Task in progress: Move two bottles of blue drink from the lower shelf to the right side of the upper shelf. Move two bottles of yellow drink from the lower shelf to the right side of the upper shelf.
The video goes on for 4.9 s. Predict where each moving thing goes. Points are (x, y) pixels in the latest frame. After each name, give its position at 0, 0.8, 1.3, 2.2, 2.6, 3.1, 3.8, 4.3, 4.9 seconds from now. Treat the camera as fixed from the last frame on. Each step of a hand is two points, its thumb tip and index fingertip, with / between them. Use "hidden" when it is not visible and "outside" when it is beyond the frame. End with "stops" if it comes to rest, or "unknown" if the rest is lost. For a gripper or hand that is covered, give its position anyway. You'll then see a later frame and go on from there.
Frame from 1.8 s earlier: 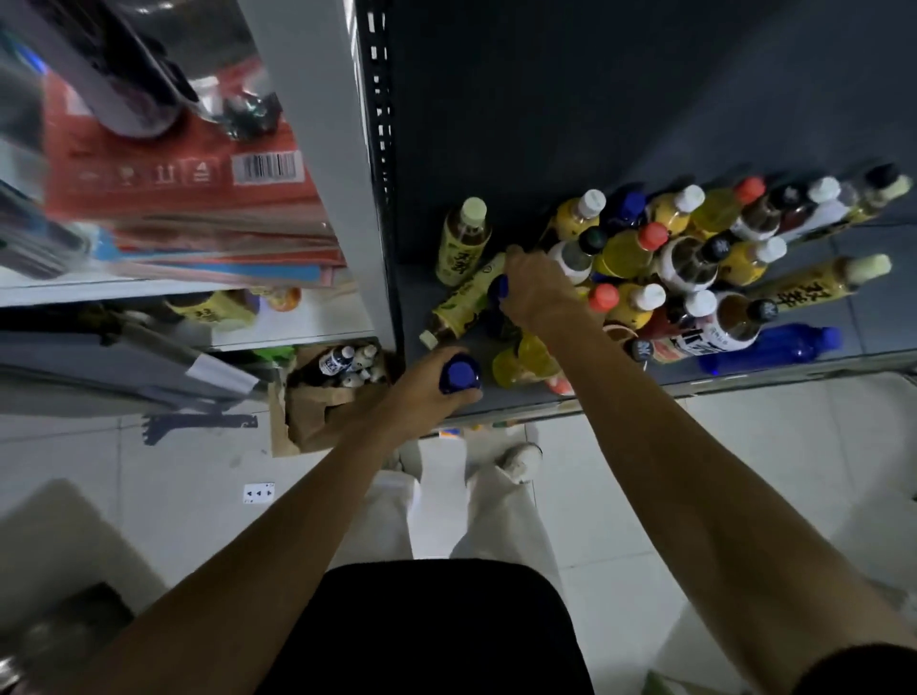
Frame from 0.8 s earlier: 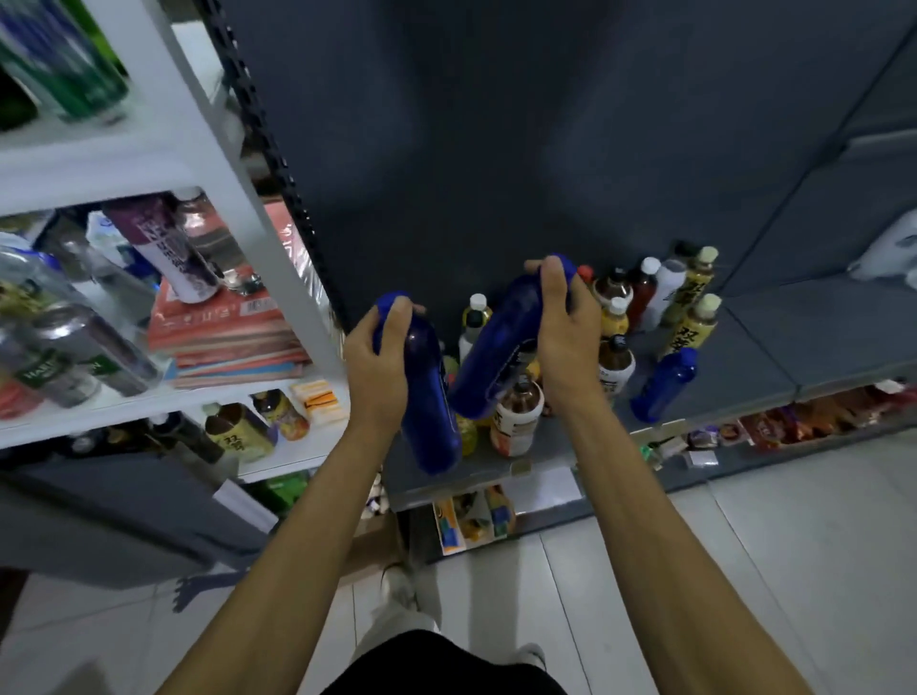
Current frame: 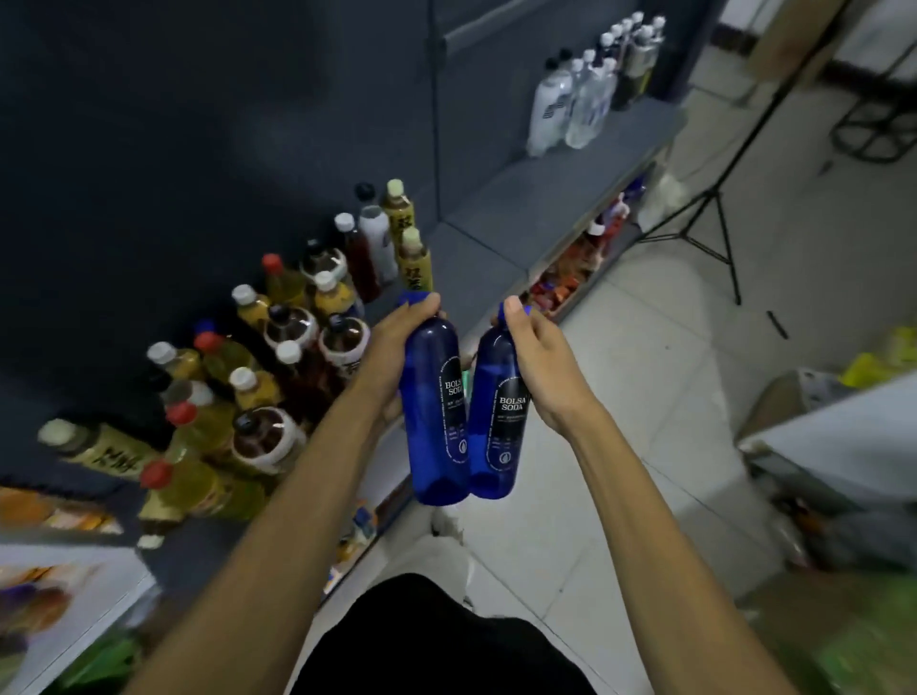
blue soda bottle: (434, 404) (592, 277) (610, 229) (563, 128) (529, 125) (512, 136) stops
blue soda bottle: (497, 407) (647, 289) (668, 192) (590, 105) (547, 102) (523, 115) (515, 111) (528, 119) (528, 119)
left hand: (450, 297)/(452, 314) (660, 189)/(642, 200) (648, 133)/(645, 149) (589, 68)/(574, 72) (547, 74)/(537, 75) (532, 103)/(532, 97) (524, 105)/(505, 95) (537, 86)/(530, 73) (580, 112)/(563, 102)
right hand: (498, 292)/(482, 331) (696, 220)/(675, 228) (696, 121)/(683, 131) (589, 60)/(594, 64) (553, 75)/(550, 75) (538, 92)/(531, 87) (533, 95)/(524, 87) (541, 56)/(528, 67) (564, 60)/(550, 74)

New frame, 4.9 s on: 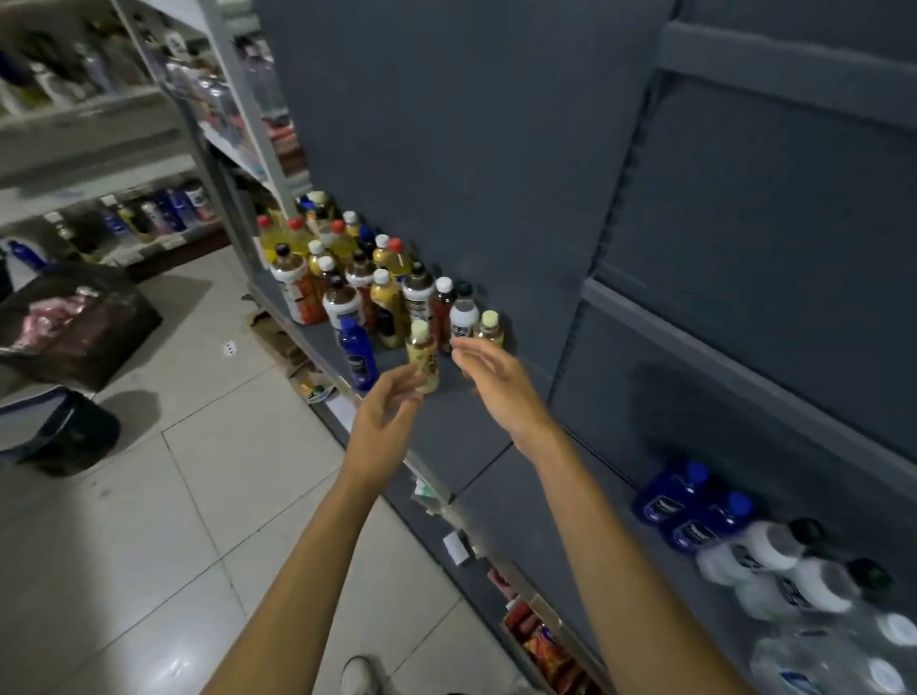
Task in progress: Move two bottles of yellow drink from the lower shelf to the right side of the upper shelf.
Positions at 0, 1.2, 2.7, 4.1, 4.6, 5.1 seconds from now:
yellow soda bottle with red cap: (269, 241) (269, 241) (279, 231) (165, 248) (80, 376) (226, 505)
yellow soda bottle with red cap: (299, 239) (299, 239) (300, 237) (145, 263) (39, 436) (144, 598)
left hand: (416, 394)/(422, 367) (202, 294)/(213, 276) (283, 233)/(292, 227) (184, 214)/(189, 240) (72, 331)/(79, 374) (277, 515)/(247, 533)
right hand: (455, 349)/(444, 340) (241, 273)/(237, 274) (291, 234)/(309, 232) (167, 240)/(164, 241) (20, 403)/(47, 407) (198, 607)/(208, 597)

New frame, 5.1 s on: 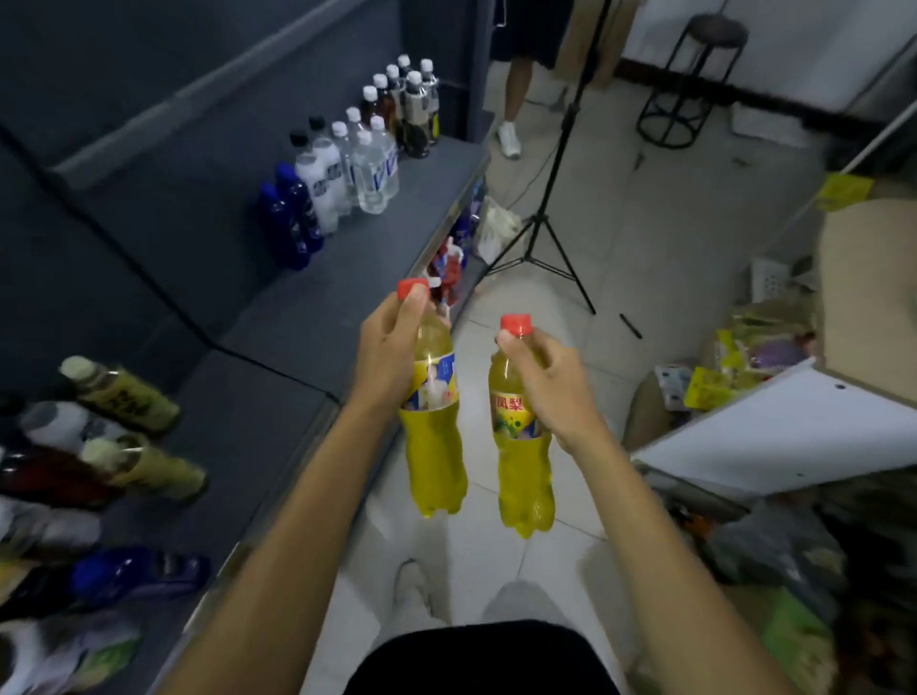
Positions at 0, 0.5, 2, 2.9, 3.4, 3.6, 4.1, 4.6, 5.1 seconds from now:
yellow soda bottle with red cap: (430, 401) (454, 296) (232, 258) (235, 268) stops
yellow soda bottle with red cap: (521, 427) (507, 247) (262, 237) (260, 244) (254, 230) (262, 237) stops
left hand: (421, 287)/(444, 313) (468, 197)/(472, 214) (222, 201)/(205, 205) (224, 213)/(203, 207) (232, 215)/(194, 200) (245, 242)/(212, 236) (283, 323)/(260, 315) (247, 512)/(210, 499) outside
right hand: (501, 328)/(493, 346) (496, 165)/(488, 176) (238, 202)/(240, 190) (239, 203)/(230, 195) (236, 186)/(217, 170) (226, 212)/(221, 216) (261, 260)/(237, 275) (194, 460)/(160, 480) (82, 676)/(58, 691)

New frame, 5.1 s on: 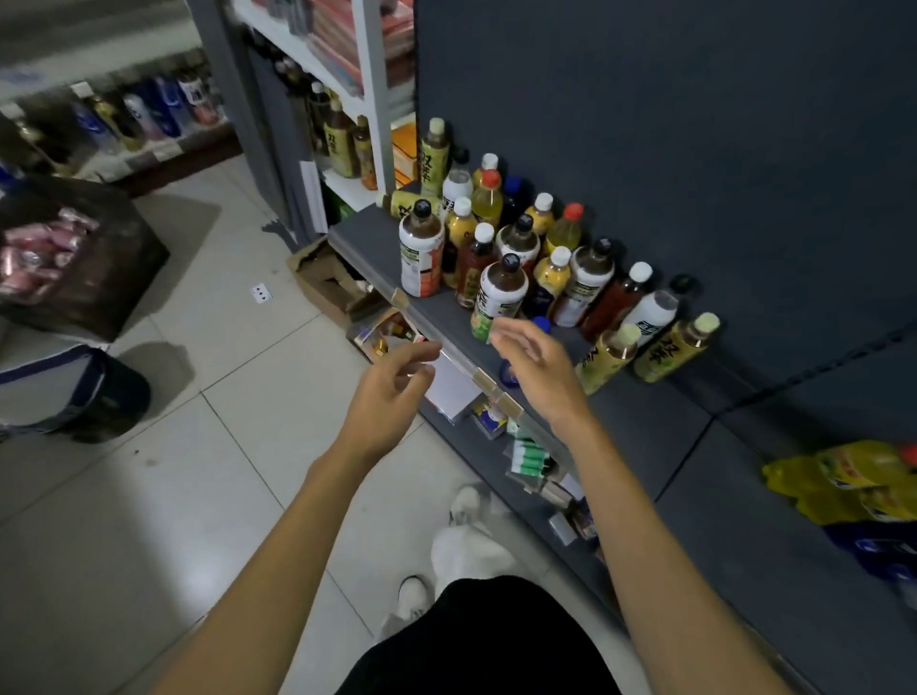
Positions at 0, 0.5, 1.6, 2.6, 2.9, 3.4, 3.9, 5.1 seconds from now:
yellow soda bottle with red cap: (487, 202) (487, 202) (495, 199) (393, 97) (339, 222) (262, 375) (413, 566) outside
yellow soda bottle with red cap: (565, 234) (565, 234) (562, 217) (460, 126) (384, 256) (264, 444) (391, 629) outside
left hand: (426, 365)/(442, 345) (467, 202)/(487, 192) (498, 194)/(503, 183) (446, 30)/(466, 20) (410, 154)/(425, 168) (295, 386)/(333, 390) (482, 603)/(497, 607) outside
right hand: (493, 336)/(489, 323) (516, 202)/(515, 200) (563, 201)/(580, 209) (498, 63)/(515, 68) (441, 179)/(450, 184) (337, 433)/(346, 416) outside/(480, 659) outside

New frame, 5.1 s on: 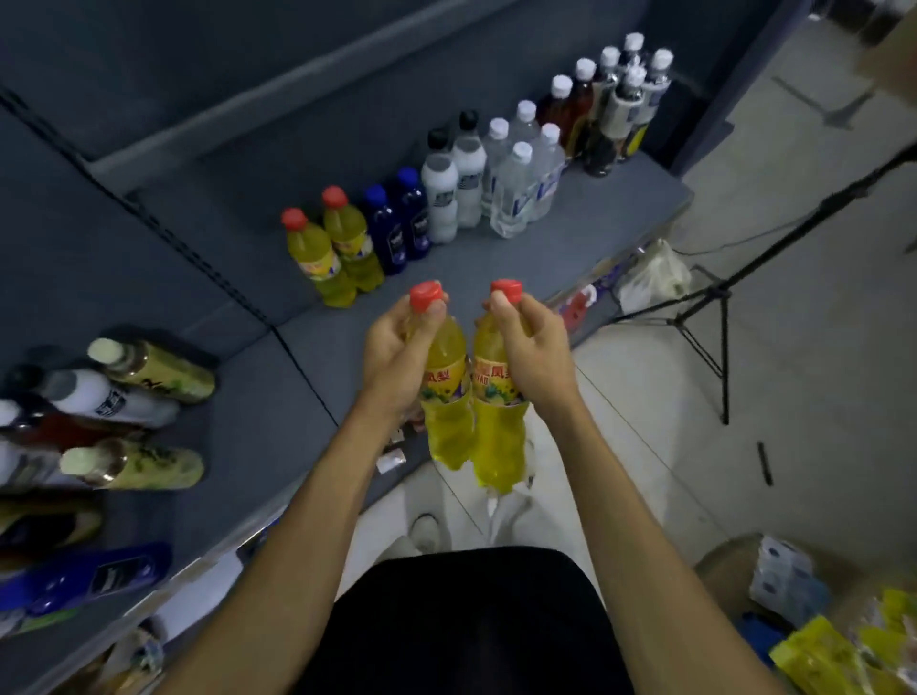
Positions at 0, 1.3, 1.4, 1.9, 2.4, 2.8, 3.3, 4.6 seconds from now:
yellow soda bottle with red cap: (444, 378) (342, 289) (341, 286) (345, 285) (341, 282) (346, 295) stops
yellow soda bottle with red cap: (499, 390) (375, 265) (375, 263) (376, 261) (374, 265) stops
left hand: (440, 301)/(443, 293) (333, 244)/(319, 249) (337, 244)/(321, 246) (343, 252)/(324, 250) (340, 259)/(309, 238) (342, 298)/(318, 274) (209, 503)/(200, 476) outside
right hand: (492, 293)/(480, 316) (355, 243)/(357, 227) (357, 243)/(357, 227) (359, 244)/(361, 233) (360, 251)/(358, 225) (356, 268)/(348, 248) (211, 448)/(194, 440) outside

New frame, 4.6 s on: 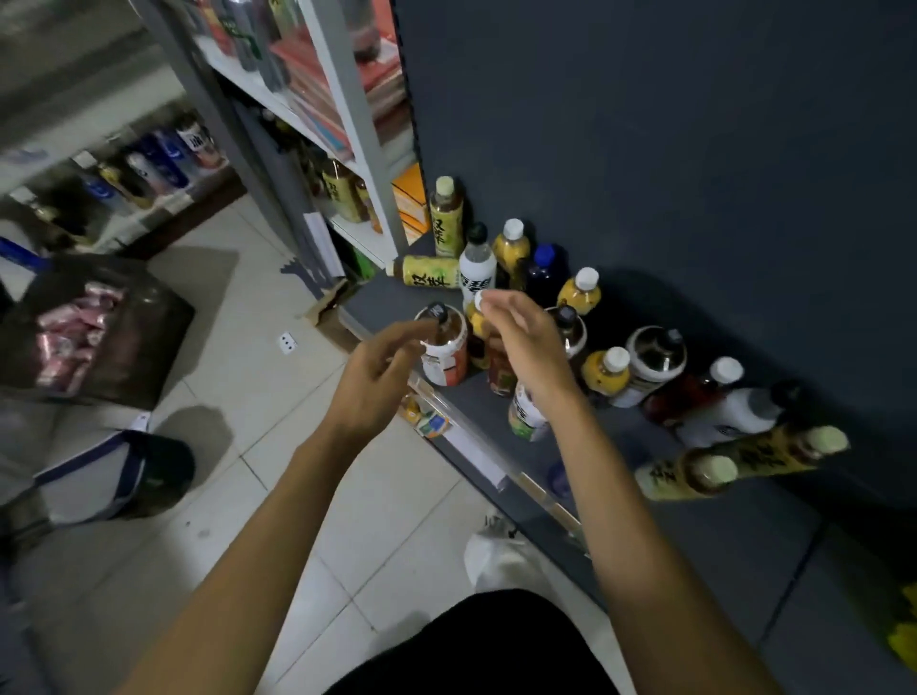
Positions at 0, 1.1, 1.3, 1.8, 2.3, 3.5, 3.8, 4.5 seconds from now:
yellow-labelled tea bottle with pale cap: (427, 271) (413, 249) (416, 265) (412, 259) (340, 225) (175, 390) (187, 512) outside
yellow-labelled tea bottle with pale cap: (447, 216) (422, 180) (432, 180) (418, 185) (332, 167) (96, 406) (100, 565) outside
left hand: (411, 341)/(439, 323) (392, 245)/(396, 238) (396, 265)/(398, 263) (402, 261)/(403, 269) (347, 204)/(348, 214) (257, 313)/(267, 340) (295, 469)/(289, 490) outside
right hand: (483, 301)/(475, 295) (421, 195)/(446, 182) (427, 194)/(456, 186) (422, 196)/(447, 194) (355, 169)/(377, 176) (222, 374)/(230, 374) (250, 546)/(252, 526) outside

